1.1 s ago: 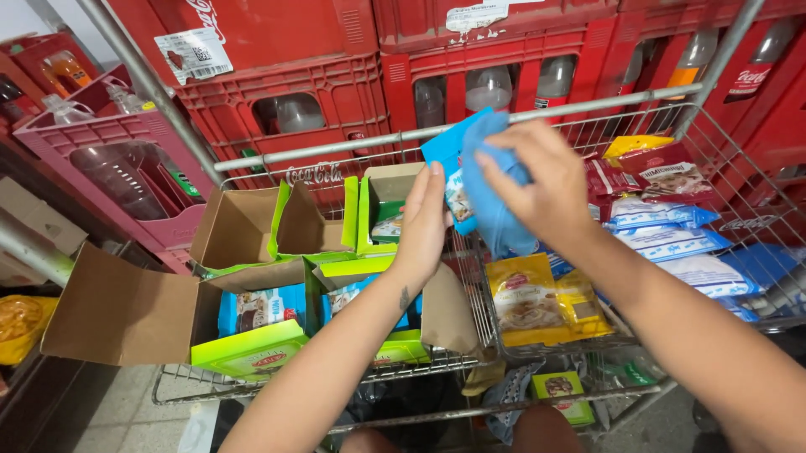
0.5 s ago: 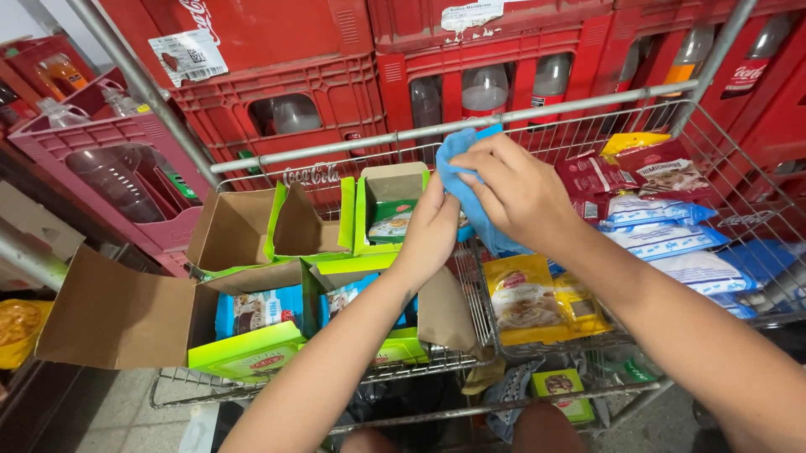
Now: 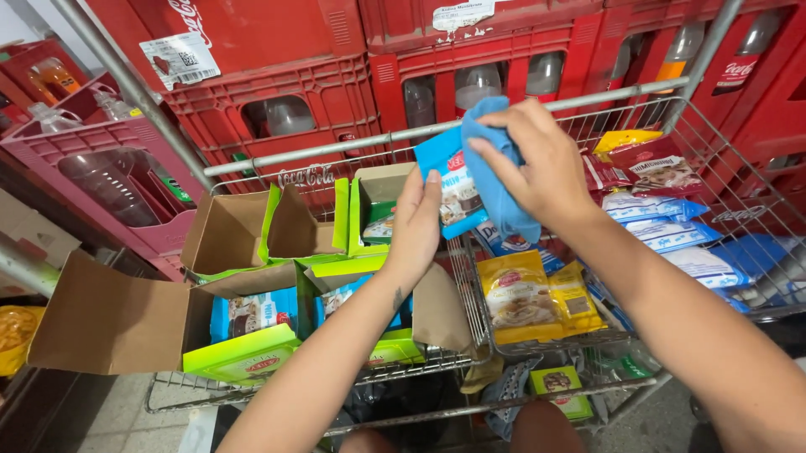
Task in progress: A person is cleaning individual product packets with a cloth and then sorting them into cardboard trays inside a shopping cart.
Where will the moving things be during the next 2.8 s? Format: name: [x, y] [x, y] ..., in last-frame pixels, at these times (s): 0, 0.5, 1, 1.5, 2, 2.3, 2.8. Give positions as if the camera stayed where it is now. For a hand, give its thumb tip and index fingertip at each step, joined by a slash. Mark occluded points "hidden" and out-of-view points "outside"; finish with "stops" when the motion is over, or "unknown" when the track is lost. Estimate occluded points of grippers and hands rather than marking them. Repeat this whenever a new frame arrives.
light blue product packet: [455, 180] [428, 161] [430, 166] [447, 177] [430, 165] [446, 176] [446, 168]
blue cleaning cloth: [496, 176] [504, 192] [489, 201] [502, 187] [491, 230] [490, 210] [467, 225]
left hand: [439, 177]/[442, 146] [398, 170]/[402, 144] [407, 171]/[412, 146] [428, 171]/[432, 142] [403, 171]/[416, 151] [433, 171]/[442, 147] [414, 172]/[420, 188]
right hand: [479, 143]/[482, 120] [477, 158]/[479, 144] [461, 177]/[457, 164] [468, 160]/[475, 146] [450, 213]/[450, 204] [455, 179]/[456, 167] [445, 219]/[439, 204]

